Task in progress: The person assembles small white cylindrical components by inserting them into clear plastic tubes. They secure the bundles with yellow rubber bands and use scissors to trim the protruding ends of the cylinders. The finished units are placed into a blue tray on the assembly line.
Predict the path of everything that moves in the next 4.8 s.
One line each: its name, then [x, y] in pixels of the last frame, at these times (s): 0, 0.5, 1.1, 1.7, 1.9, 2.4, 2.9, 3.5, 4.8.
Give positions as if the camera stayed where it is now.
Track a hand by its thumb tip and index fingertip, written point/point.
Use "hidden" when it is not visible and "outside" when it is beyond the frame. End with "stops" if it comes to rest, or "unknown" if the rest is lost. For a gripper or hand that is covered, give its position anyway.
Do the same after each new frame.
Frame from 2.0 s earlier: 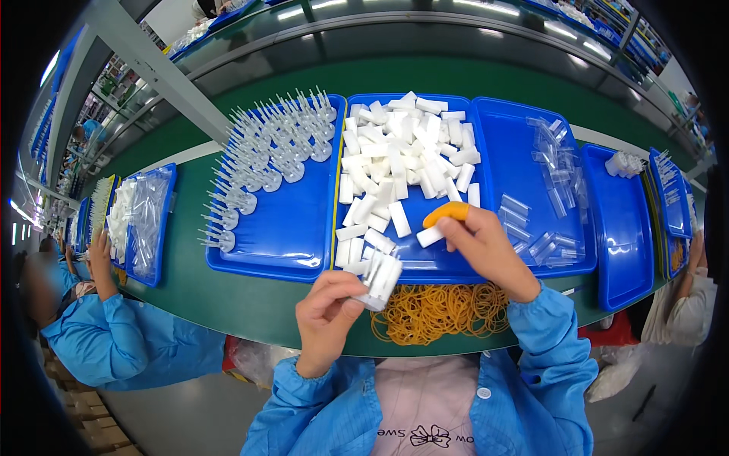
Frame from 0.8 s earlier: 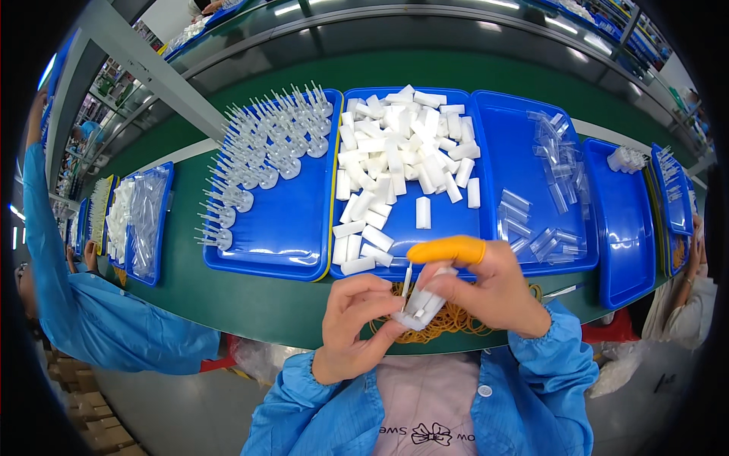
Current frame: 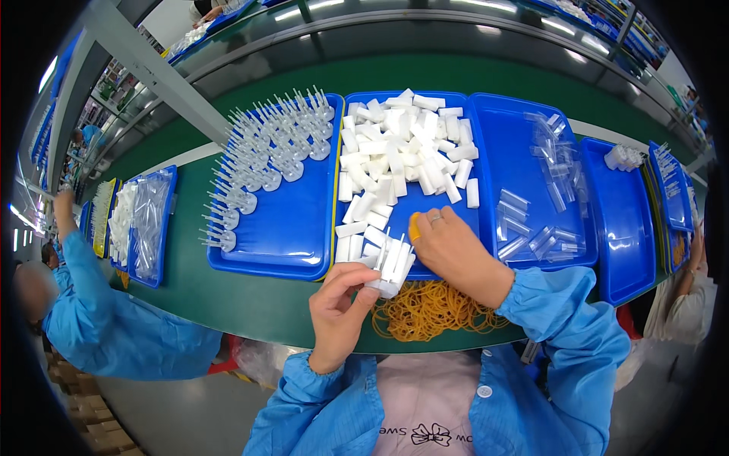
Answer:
clear pronged holder: [390, 269] [411, 284] [407, 289] [416, 290] [406, 285] [433, 310] [443, 312] [458, 318] [452, 302]
white wedge-shaped piece: [424, 220] [425, 228] [420, 267] hidden hidden hidden hidden hidden hidden
white wedge-shaped piece: [472, 193] [472, 193] [472, 193] [467, 213] [466, 220] [461, 238] [449, 289] hidden hidden
left hand: [376, 290]/[375, 274] [395, 308]/[399, 293] [393, 314]/[401, 302] [400, 310]/[396, 290] [394, 309]/[389, 291] [412, 337]/[421, 324] [420, 342]/[435, 335] [452, 349]/[439, 280] [446, 325]/[443, 277]
right hand: [425, 242]/[428, 240] [436, 224]/[420, 215] [427, 243]/[414, 238] [472, 206]/[467, 189] [474, 209]/[469, 200] [467, 230]/[455, 239] [448, 268]/[451, 284] [450, 325]/[456, 306] [526, 310]/[540, 264]

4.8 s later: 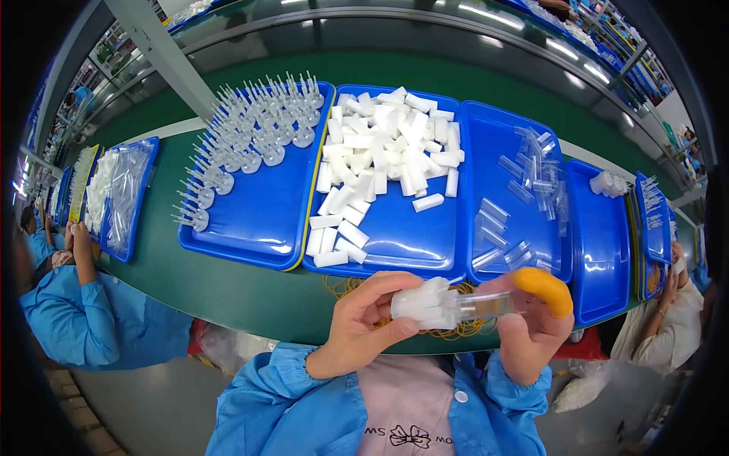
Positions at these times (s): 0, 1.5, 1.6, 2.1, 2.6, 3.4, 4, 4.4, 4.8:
clear pronged holder: [423, 306] [400, 298] [403, 301] [416, 306] [416, 293] [416, 293] [412, 289] [434, 301] [439, 306]
clear plastic sleeve: [483, 304] [456, 308] [453, 309] [468, 298] [464, 295] hidden hidden hidden hidden
clear plastic sleeve: hidden hidden hidden hidden hidden hidden hidden [506, 284] [479, 295]
left hand: [414, 328]/[416, 280] [405, 325]/[402, 290] [406, 329]/[401, 294] [394, 331]/[394, 278] [395, 317]/[391, 282] [390, 315]/[387, 282] [385, 310]/[385, 273] [415, 330]/[413, 279] [418, 338]/[424, 296]
right hand: [498, 322]/[516, 278] [456, 325]/[481, 291] [453, 325]/[473, 285] [475, 313]/[487, 275] [481, 299]/[489, 277] [531, 272]/[536, 250] [550, 246]/[554, 235] [512, 280]/[517, 264] [494, 280]/[494, 275]

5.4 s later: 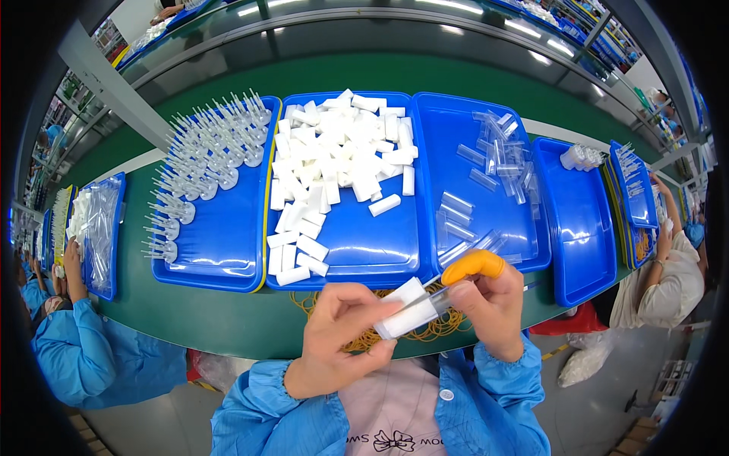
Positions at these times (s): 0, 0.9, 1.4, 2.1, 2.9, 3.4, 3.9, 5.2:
clear pronged holder: [406, 310] [406, 318] [390, 291] [394, 296] [413, 313] [410, 313] [403, 300] [386, 292]
clear plastic sleeve: [444, 299] [424, 326] hidden hidden hidden hidden hidden hidden
clear plastic sleeve: hidden hidden hidden [508, 244] [462, 290] [458, 302] [449, 291] hidden
left hand: [381, 341]/[394, 306] [389, 346]/[381, 306] [363, 319]/[358, 282] [375, 327]/[366, 293] [398, 345]/[392, 301] [388, 337]/[392, 300] [381, 325]/[379, 288] [361, 318]/[359, 283]
right hand: [446, 289]/[445, 277] [433, 326]/[443, 307] [506, 250]/[505, 233] [517, 263]/[523, 237] [468, 300]/[484, 264] [461, 311]/[472, 278] [460, 293]/[466, 277] [501, 256]/[500, 243]

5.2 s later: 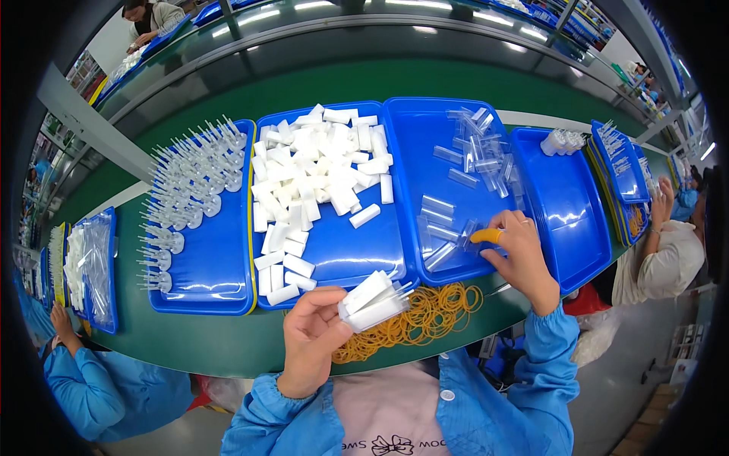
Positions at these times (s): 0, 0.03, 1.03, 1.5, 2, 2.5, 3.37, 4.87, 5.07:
clear pronged holder: [371, 302] [373, 302] [397, 311] [401, 310] [406, 314] [398, 305] [397, 311] [381, 299] [396, 308]
clear plastic sleeve: hidden hidden [447, 271] [438, 286] [442, 292] [440, 296] [411, 321] hidden hidden
clear plastic sleeve: hidden hidden hidden hidden hidden hidden hidden [482, 248] [455, 257]
left hand: [350, 330]/[343, 296] [350, 330]/[344, 296] [379, 346]/[368, 319] [388, 344]/[390, 305] [390, 343]/[397, 311] [378, 330]/[375, 294] [381, 336]/[372, 301] [364, 325]/[352, 290] [380, 338]/[368, 306]
right hand: [487, 252]/[484, 239] [487, 251]/[484, 239] [451, 275]/[462, 238] [437, 290]/[453, 253] [444, 299]/[451, 265] [456, 292]/[460, 272] [422, 319]/[428, 304] [493, 254]/[498, 224] [473, 263]/[481, 220]

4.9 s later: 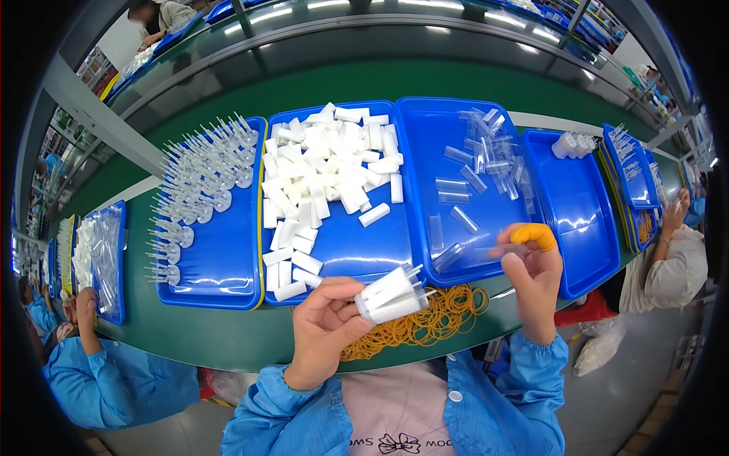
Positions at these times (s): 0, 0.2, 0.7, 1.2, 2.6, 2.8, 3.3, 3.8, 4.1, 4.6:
clear pronged holder: [390, 298] [404, 307] [408, 309] [412, 314] [395, 352] [373, 349] [235, 310] [333, 331] [350, 381] [295, 335]
clear plastic sleeve: [492, 250] [464, 258] [453, 286] [447, 299] hidden hidden hidden hidden hidden hidden
yellow rubber band: hidden hidden hidden hidden hidden hidden hidden [357, 311] [378, 335] [302, 349]
left hand: [371, 323]/[361, 287] [387, 336]/[376, 303] [393, 342]/[379, 306] [398, 344]/[411, 307] [375, 354]/[424, 325] [359, 351]/[409, 315] [255, 315]/[255, 269] [369, 353]/[359, 305] [364, 420]/[380, 388] [329, 368]/[321, 318]
right hand: [503, 256]/[509, 227] [482, 264]/[492, 222] [460, 290]/[470, 255] [453, 310]/[461, 274] [398, 385]/[388, 342] [382, 390]/[370, 343] [346, 325]/[342, 314] [364, 306]/[366, 297] [392, 310]/[380, 299] [371, 362]/[368, 339]

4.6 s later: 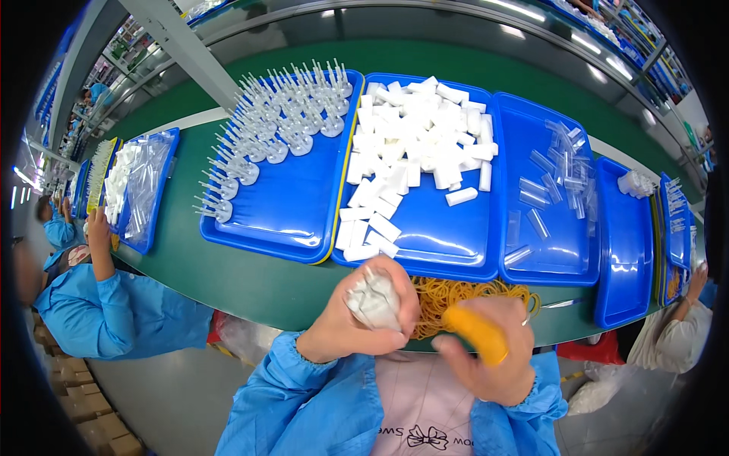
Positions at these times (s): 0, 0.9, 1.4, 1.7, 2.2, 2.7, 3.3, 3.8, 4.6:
clear pronged holder: [374, 301] [437, 312] [417, 309] [411, 300] [413, 312] [421, 307] [451, 327] [446, 326] [437, 332]
yellow rubber band: [377, 317] [427, 311] [415, 322] [406, 316] [413, 323] [420, 317] [447, 334] [441, 333] [433, 340]
metal tweezers: [558, 304] [558, 304] [558, 304] [556, 305] [553, 305] [582, 309] [572, 303] [543, 279] [528, 279]
left hand: [402, 343]/[408, 288] [426, 321]/[443, 251] [429, 342]/[451, 280] [434, 341]/[430, 264] [389, 313]/[433, 265] [400, 294]/[451, 277] [455, 338]/[472, 298] [454, 355]/[471, 295] [438, 350]/[467, 310]
right hand: [436, 344]/[446, 318] [430, 332]/[440, 287] [448, 346]/[464, 294] [551, 302]/[560, 291] [560, 316]/[567, 306] [583, 312]/[587, 302] [565, 305]/[549, 293] [534, 290]/[514, 281] [518, 289]/[499, 284]

